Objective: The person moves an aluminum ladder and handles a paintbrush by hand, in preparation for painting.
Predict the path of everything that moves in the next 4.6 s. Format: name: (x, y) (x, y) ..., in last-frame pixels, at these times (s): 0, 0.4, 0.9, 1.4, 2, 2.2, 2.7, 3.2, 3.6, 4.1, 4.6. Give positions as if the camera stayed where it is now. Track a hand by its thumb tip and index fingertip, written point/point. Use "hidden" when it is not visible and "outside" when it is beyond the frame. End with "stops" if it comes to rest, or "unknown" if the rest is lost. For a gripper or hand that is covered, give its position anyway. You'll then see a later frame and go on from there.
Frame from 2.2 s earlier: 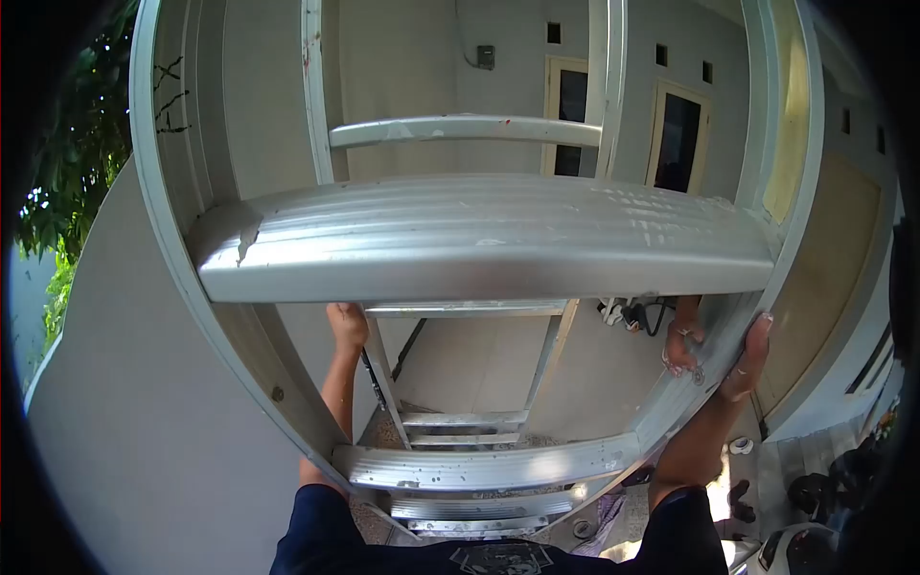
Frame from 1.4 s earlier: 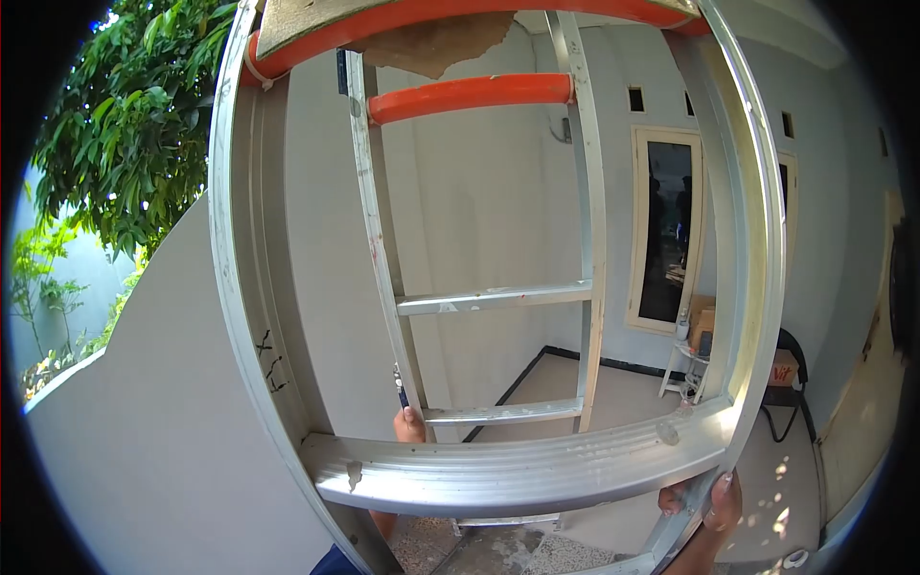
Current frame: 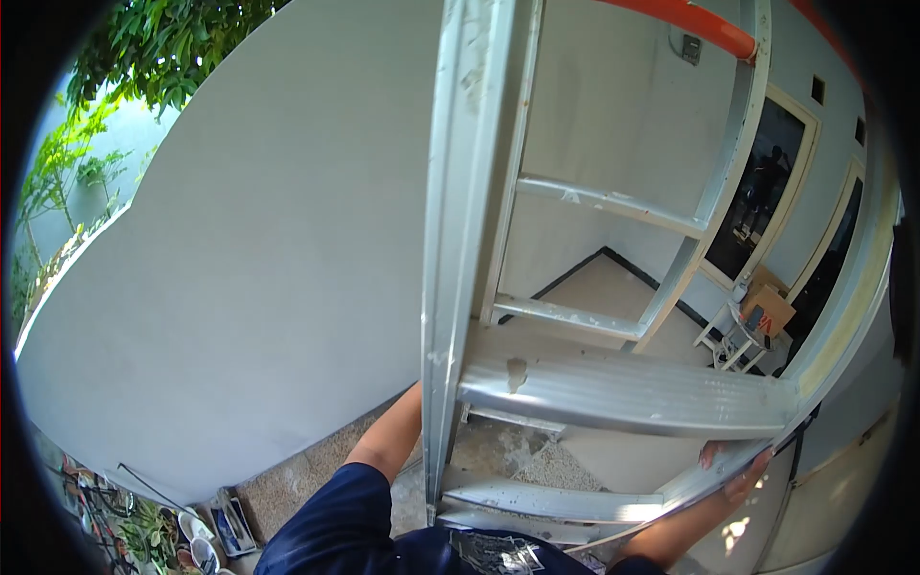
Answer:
aluminum folding ladder: (604, 302) (586, 366) (453, 421) (422, 446) (375, 469) (357, 485) (363, 486) (365, 483) (383, 492) (388, 481) (389, 485)
paint-spattered blue brace rod: (471, 343) (460, 366) (444, 398) (457, 378) (413, 403) (402, 422) (410, 424) (375, 456) (354, 485) (323, 502) (309, 519)
left hand: (479, 329)/(472, 339) (451, 414)/(457, 421) (421, 443)/(435, 453) (429, 462)/(437, 466) (387, 480)/(394, 481) (364, 505)/(371, 502) (369, 531)/(370, 523) (350, 553)/(344, 545) (341, 570)/(333, 563) outside outside
right hand: (763, 469)/(776, 430) (753, 451)/(761, 431) (435, 451)/(439, 420) (413, 467)/(433, 416) (360, 479)/(394, 435) (339, 495)/(379, 451) (340, 502)/(372, 457) (349, 500)/(369, 461) (374, 496)/(383, 465) (374, 492)/(399, 452) (372, 500)/(386, 464)

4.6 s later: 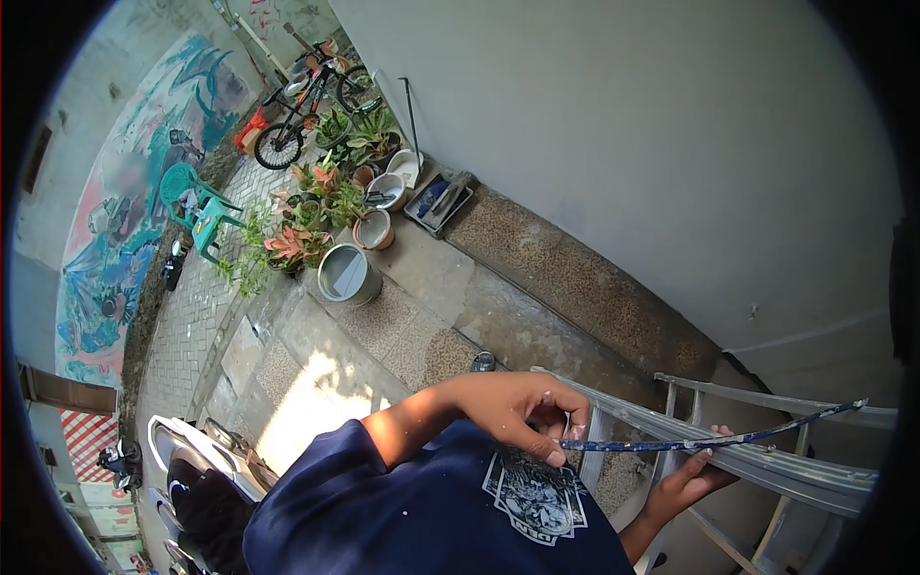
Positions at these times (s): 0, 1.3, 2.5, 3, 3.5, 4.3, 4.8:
aluminum folding ladder: (726, 457) (662, 425) (579, 477) (585, 457) (664, 490) (666, 472) (659, 517)
paint-spattered blue brace rod: (719, 441) (663, 335) (562, 245) (499, 160) (542, 247) (596, 281) (711, 270)
left hand: (557, 463)/(571, 444) (493, 418)/(554, 405) (432, 349)/(502, 320) (369, 287)/(442, 273) (415, 322)/(485, 292) (430, 294)/(510, 281) (483, 291)/(599, 314)
right hand: (711, 450)/(737, 438) (692, 436)/(705, 418) (576, 369)/(604, 355) (492, 347)/(524, 339) (514, 323)/(550, 323) (492, 355)/(585, 396) (552, 334)/(566, 360)

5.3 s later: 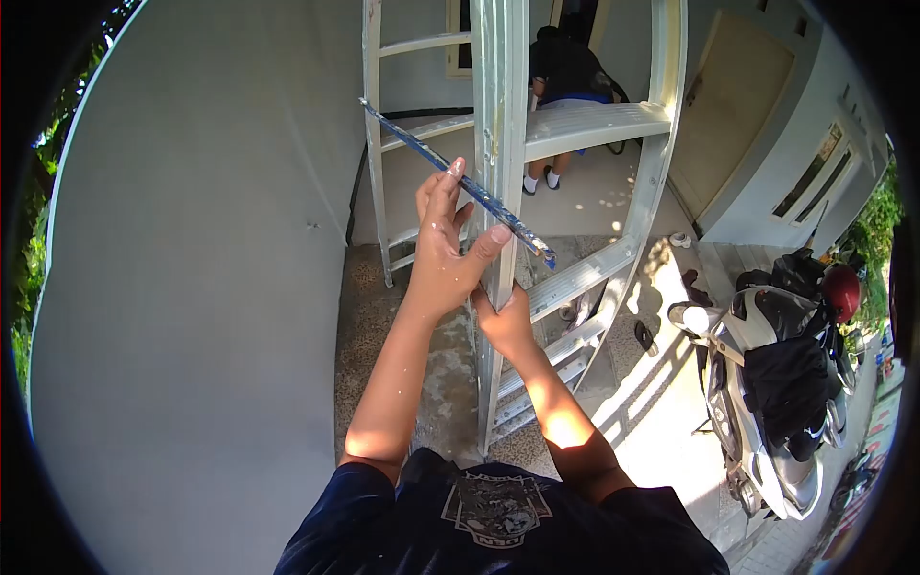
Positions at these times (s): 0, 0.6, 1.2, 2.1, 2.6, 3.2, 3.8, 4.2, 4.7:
aluminum folding ladder: (517, 172) (530, 139) (517, 119) (576, 167) (566, 175) (547, 157) (574, 196) (597, 208) (596, 219)
paint-spattered blue brace rod: (460, 178) (451, 168) (422, 153) (452, 171) (452, 186) (438, 173) (465, 209) (494, 227) (499, 233)
left hand: (513, 236)/(460, 161) (451, 179)/(462, 158) (458, 183)/(458, 159) (465, 182)/(470, 166) (464, 190)/(469, 178) (455, 183)/(459, 168) (474, 214)/(477, 198) (497, 228)/(501, 214) (496, 233)/(498, 218)
right hand: (472, 288)/(477, 273) (477, 286)/(483, 278) (483, 290)/(492, 283) (511, 341)/(517, 328) (508, 359)/(515, 347) (508, 344)/(513, 332) (521, 368)/(527, 354) (543, 387)/(549, 373) (542, 389)/(552, 379)

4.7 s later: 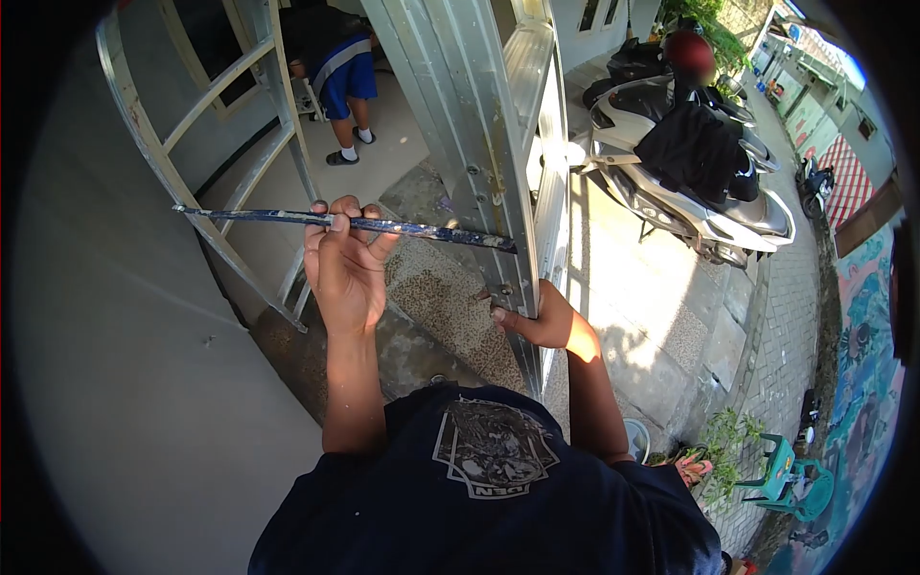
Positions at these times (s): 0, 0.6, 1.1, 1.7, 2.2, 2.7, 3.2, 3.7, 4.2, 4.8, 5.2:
aluminum folding ladder: (424, 137) (410, 145) (392, 148) (401, 143) (391, 147) outside hidden hidden hidden hidden hidden
paint-spattered blue brace rod: (342, 221) (330, 232) (311, 241) (315, 248) (314, 256) (226, 271) (98, 293) stops
left hand: (341, 222)/(332, 208) (347, 239)/(338, 225) (342, 247)/(331, 232) (345, 253)/(331, 237) (348, 260)/(328, 242) (255, 267)/(222, 246) unknown
right hand: (496, 316)/(496, 299) (482, 315)/(485, 302) (463, 310)/(464, 296) (468, 319)/(473, 308) (466, 323)/(463, 303) (530, 317)/(513, 261) (377, 88)/(390, 37) (410, 87)/(387, 80) (406, 93)/(400, 90) (406, 76)/(386, 75) (386, 79)/(378, 60)

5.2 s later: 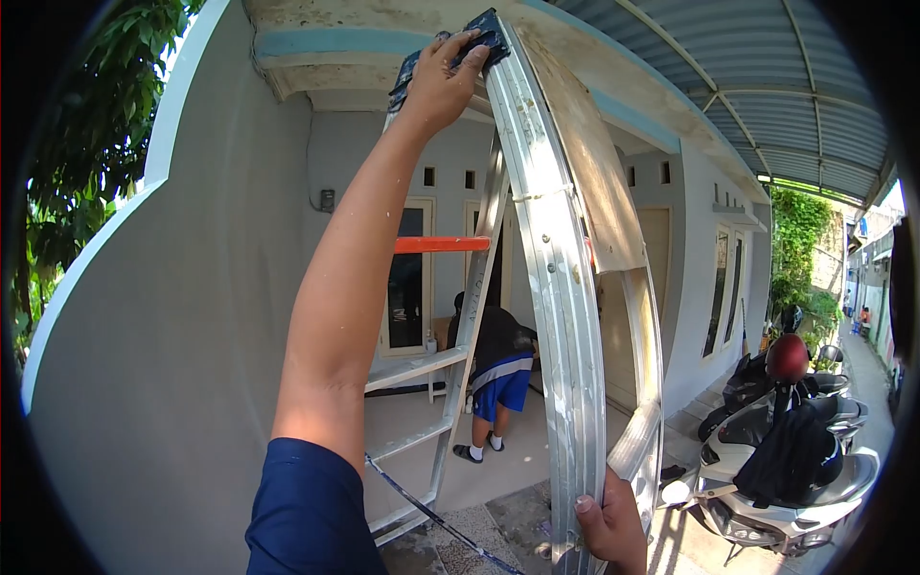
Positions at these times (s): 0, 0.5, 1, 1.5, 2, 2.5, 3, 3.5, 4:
aluminum folding ladder: (525, 309) (521, 313) (533, 319) (540, 303) (583, 371) (610, 415) (623, 414) (549, 350) (461, 299)
paint-spattered blue brace rod: (434, 516) (434, 516) (434, 516) (434, 516) (434, 516) (485, 542) (493, 550) (373, 480) hidden
left hand: (484, 53)/(474, 33) (483, 54)/(475, 33) (477, 54)/(470, 35) (474, 47)/(463, 36) (498, 132)/(486, 108) outside/(518, 570) outside/(512, 573) (490, 561)/(505, 536) (451, 77)/(443, 46)
right hand: (581, 496)/(573, 469) (574, 497)/(574, 465) (572, 495)/(576, 468) (576, 493)/(575, 467) (572, 501)/(578, 481) (580, 510)/(590, 498) (591, 526)/(589, 507) (554, 529)/(576, 479) (543, 505)/(601, 446)

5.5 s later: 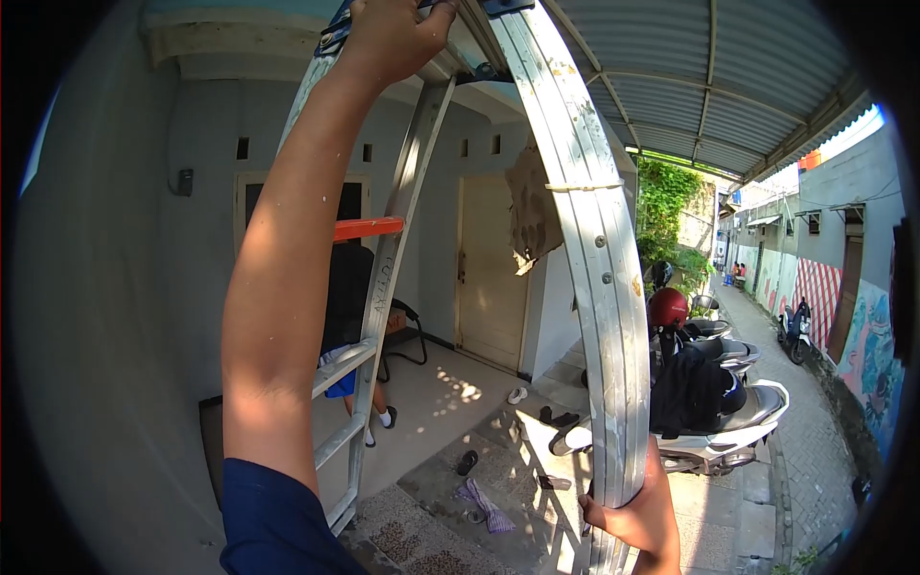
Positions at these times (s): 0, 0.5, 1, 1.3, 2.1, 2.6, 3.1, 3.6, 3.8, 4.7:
aluminum folding ladder: (482, 287) (481, 306) (480, 325) (499, 290) (478, 295) (503, 299) (487, 279) (480, 447) (477, 496) (451, 443)

